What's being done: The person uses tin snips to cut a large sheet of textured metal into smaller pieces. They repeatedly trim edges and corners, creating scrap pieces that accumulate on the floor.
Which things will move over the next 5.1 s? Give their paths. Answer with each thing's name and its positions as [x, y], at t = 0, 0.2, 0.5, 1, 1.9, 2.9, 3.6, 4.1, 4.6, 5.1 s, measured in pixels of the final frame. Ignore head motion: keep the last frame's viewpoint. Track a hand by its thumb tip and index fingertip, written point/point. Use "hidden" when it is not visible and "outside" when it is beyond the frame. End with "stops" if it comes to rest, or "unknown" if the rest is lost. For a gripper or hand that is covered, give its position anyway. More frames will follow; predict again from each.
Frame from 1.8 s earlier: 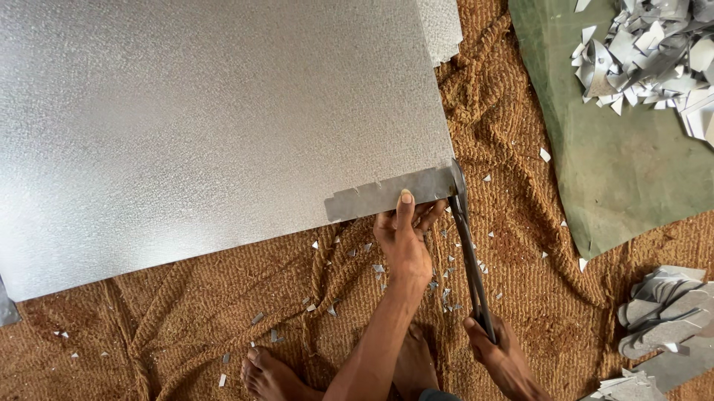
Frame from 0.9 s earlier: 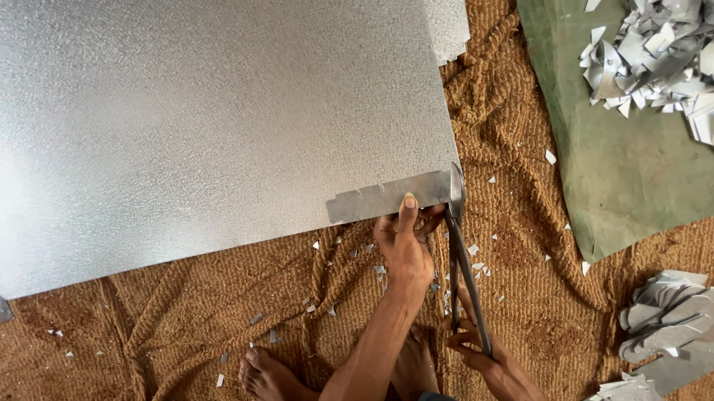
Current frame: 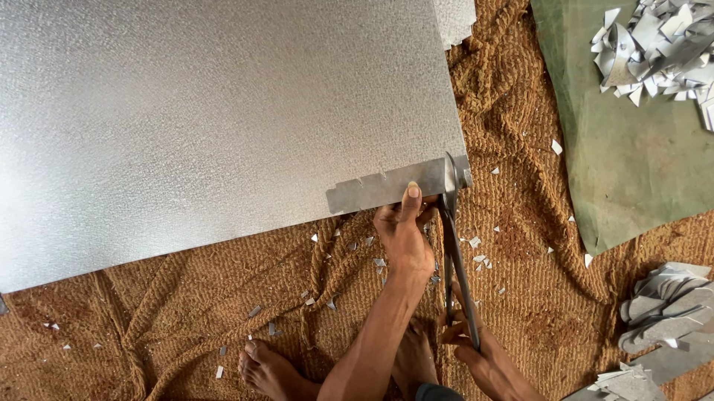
long dark tin snips: [454, 247] [458, 245] [462, 244] [464, 243] [447, 243] [442, 235] [442, 236] [441, 231] [444, 233] [464, 179]
large textured metal sheet: [218, 105] [218, 106] [222, 109] [218, 112] [240, 116] [254, 112] [257, 115] [262, 120] [263, 119] [273, 101]
notched gray metal template strip: [397, 185] [398, 184] [399, 186] [397, 181] [407, 169] [429, 142] [432, 141] [426, 134] [443, 55] [443, 55]
left hand: [416, 195]/[400, 204] [421, 192]/[400, 202] [425, 190]/[415, 200] [386, 195]/[389, 196] [401, 189]/[397, 195] [393, 178]/[387, 197] [393, 170]/[385, 190] [400, 171]/[376, 197] [394, 190]/[394, 193] [449, 132]/[439, 135]
right hand: [455, 351]/[454, 294] [465, 346]/[465, 294] [467, 340]/[457, 319] [472, 352]/[461, 306] [452, 344]/[444, 325] [464, 333]/[457, 299] [456, 344]/[453, 299] [457, 348]/[453, 297] [458, 350]/[456, 301] [424, 298]/[429, 253]

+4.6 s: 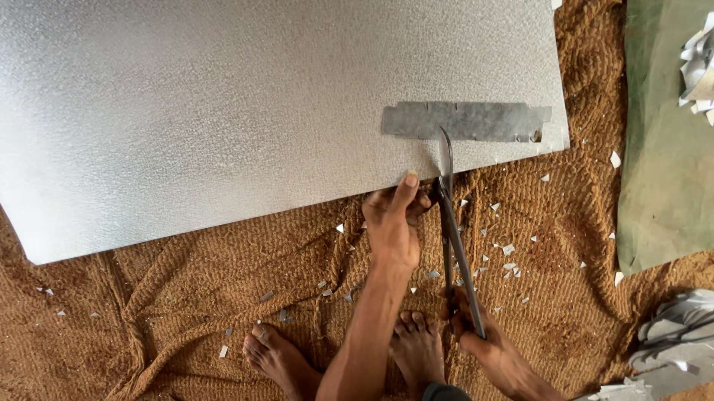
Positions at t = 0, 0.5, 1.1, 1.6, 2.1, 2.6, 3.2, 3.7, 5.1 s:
long dark tin snips: [452, 228] [486, 178] [486, 177] [513, 231] [507, 185] [505, 175] [500, 180] [507, 245] [391, 202]
large textured metal sheet: [277, 87] [290, 68] [297, 67] [282, 63] [272, 47] [281, 62] [285, 68] [248, 63] [245, 91]
left hand: [413, 182]/[410, 184] [482, 127]/[467, 128] [483, 130]/[478, 128] [459, 139]/[453, 141] [499, 118]/[467, 119] [495, 131]/[474, 115] [496, 132]/[474, 117] [437, 144]/[413, 146] [291, 237]/[293, 236]
right hand: [456, 348]/[455, 297] [431, 297]/[437, 250] [424, 290]/[421, 262] [497, 343]/[498, 288] [461, 299]/[471, 238] [441, 293]/[458, 232] [436, 296]/[441, 285] [542, 349]/[527, 332] [463, 216]/[451, 187]

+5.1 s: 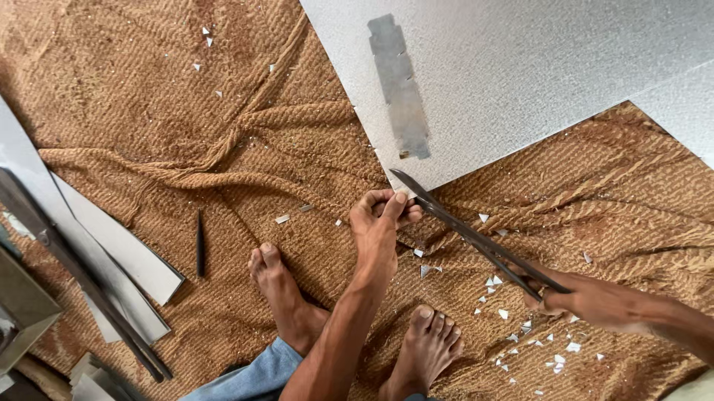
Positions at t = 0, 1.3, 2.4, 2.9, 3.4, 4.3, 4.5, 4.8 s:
long dark tin snips: [471, 236] [452, 258] [437, 258] [456, 269] [455, 260] [450, 266] [458, 280] [482, 294]
large textured metal sheet: [502, 56] [502, 73] [492, 83] [497, 87] [495, 85] [488, 95] [492, 95] [497, 81]
left hand: [398, 191]/[396, 191] [399, 204]/[403, 199] [397, 206]/[395, 202] [414, 217]/[419, 229] [402, 189]/[406, 181] [401, 197]/[402, 186] [433, 210]/[438, 202] [492, 226]/[491, 228]
right hand: [532, 300]/[525, 269] [492, 353]/[483, 327] [468, 344]/[470, 348] [483, 360]/[482, 348] [489, 359]/[482, 310] [481, 365]/[479, 334] [461, 393]/[450, 368] [451, 392]/[451, 359]

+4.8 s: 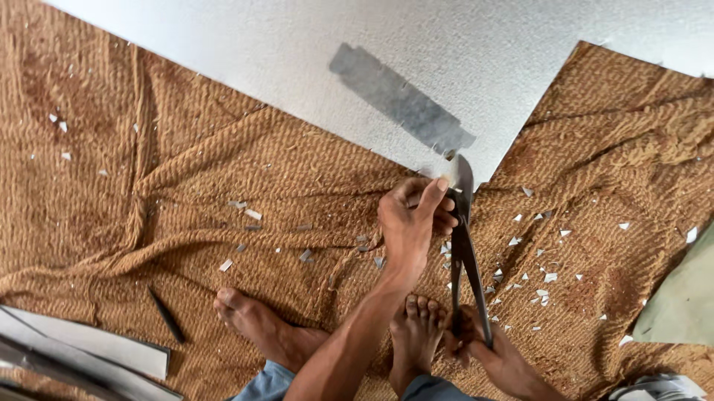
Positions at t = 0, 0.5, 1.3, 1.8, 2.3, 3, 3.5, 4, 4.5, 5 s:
long dark tin snips: [464, 245] [486, 242] [556, 271] [584, 343] stops
large textured metal sheet: [374, 39] [353, 45] [348, 18] outside outside hidden outside outside outside outside
notched gray metal template strip: [402, 100] [402, 100] [402, 100] [402, 100] [293, 206] [285, 200] stops
left hand: [436, 185]/[438, 185] [437, 181]/[439, 191] [517, 161]/[511, 158] [480, 148]/[488, 132] [310, 193]/[310, 173] unknown
right hand: [468, 346]/[463, 312] [535, 334]/[519, 304] [500, 352]/[512, 321] [560, 212]/[560, 189] [544, 127]/[535, 125] unknown

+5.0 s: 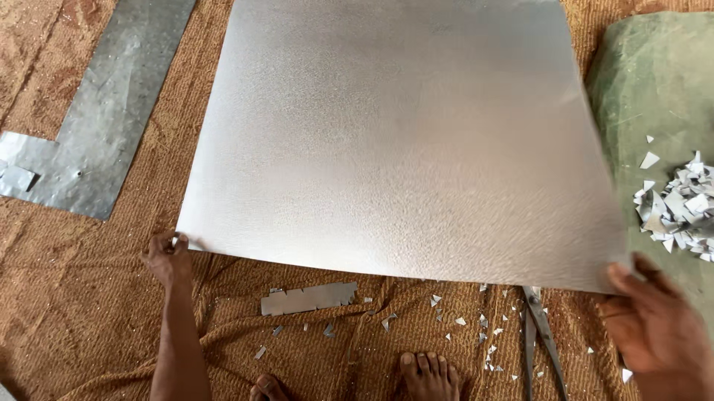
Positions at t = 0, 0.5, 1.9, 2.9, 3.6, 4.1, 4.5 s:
long dark tin snips: [538, 327] [538, 327] [538, 327] [189, 262] [197, 257] [289, 291] [449, 358]
large textured metal sheet: [396, 128] [392, 131] [387, 115] [383, 119] stops
left hand: [187, 231]/[176, 226] [197, 249]/[189, 243] [221, 205]/[211, 195] [213, 215]/[209, 203] [218, 215]/[214, 202] [247, 246]/[242, 238] [324, 299]/[322, 277]
right hand: [614, 278]/[616, 265] [600, 287]/[602, 277] [423, 335]/[436, 303] [268, 298]/[276, 265] [275, 285]/[279, 300] [369, 324]/[385, 322] [452, 360]/[456, 349]

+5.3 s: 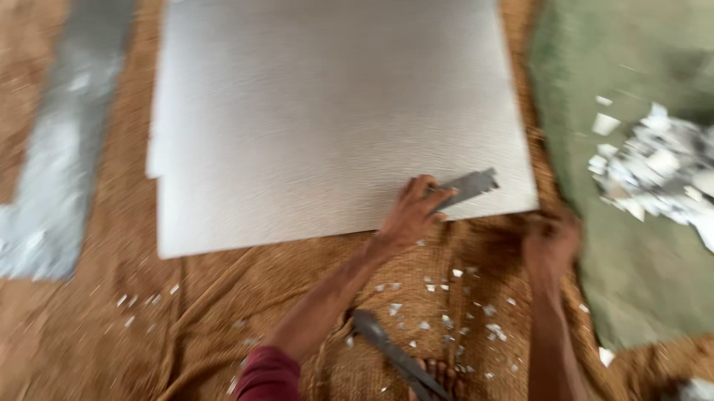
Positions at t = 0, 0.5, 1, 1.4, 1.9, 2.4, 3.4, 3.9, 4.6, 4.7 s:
long dark tin snips: [399, 359] [399, 359] [399, 359] [399, 359] [399, 359] [399, 359] [408, 375] [516, 323] [493, 368] [490, 361]
notched gray metal template strip: [452, 193] [494, 203] [459, 243] [453, 246] [451, 244] [451, 243] [467, 235] [449, 251] [451, 255] [448, 257]
left hand: [448, 217]/[458, 191] [469, 233]/[492, 209] [427, 258]/[459, 248] [430, 260]/[441, 254] [444, 258]/[441, 248] [445, 251]/[445, 245] [460, 245]/[497, 243] [451, 257]/[484, 258] [455, 276]/[482, 274] [453, 279]/[478, 276]
right hand: [533, 211]/[549, 199] [542, 204]/[548, 194] [508, 256]/[510, 247] [502, 259]/[512, 248] [501, 255]/[507, 246] [503, 255]/[509, 243] outside [500, 398]/outside outside/[376, 394] outside/[370, 390]

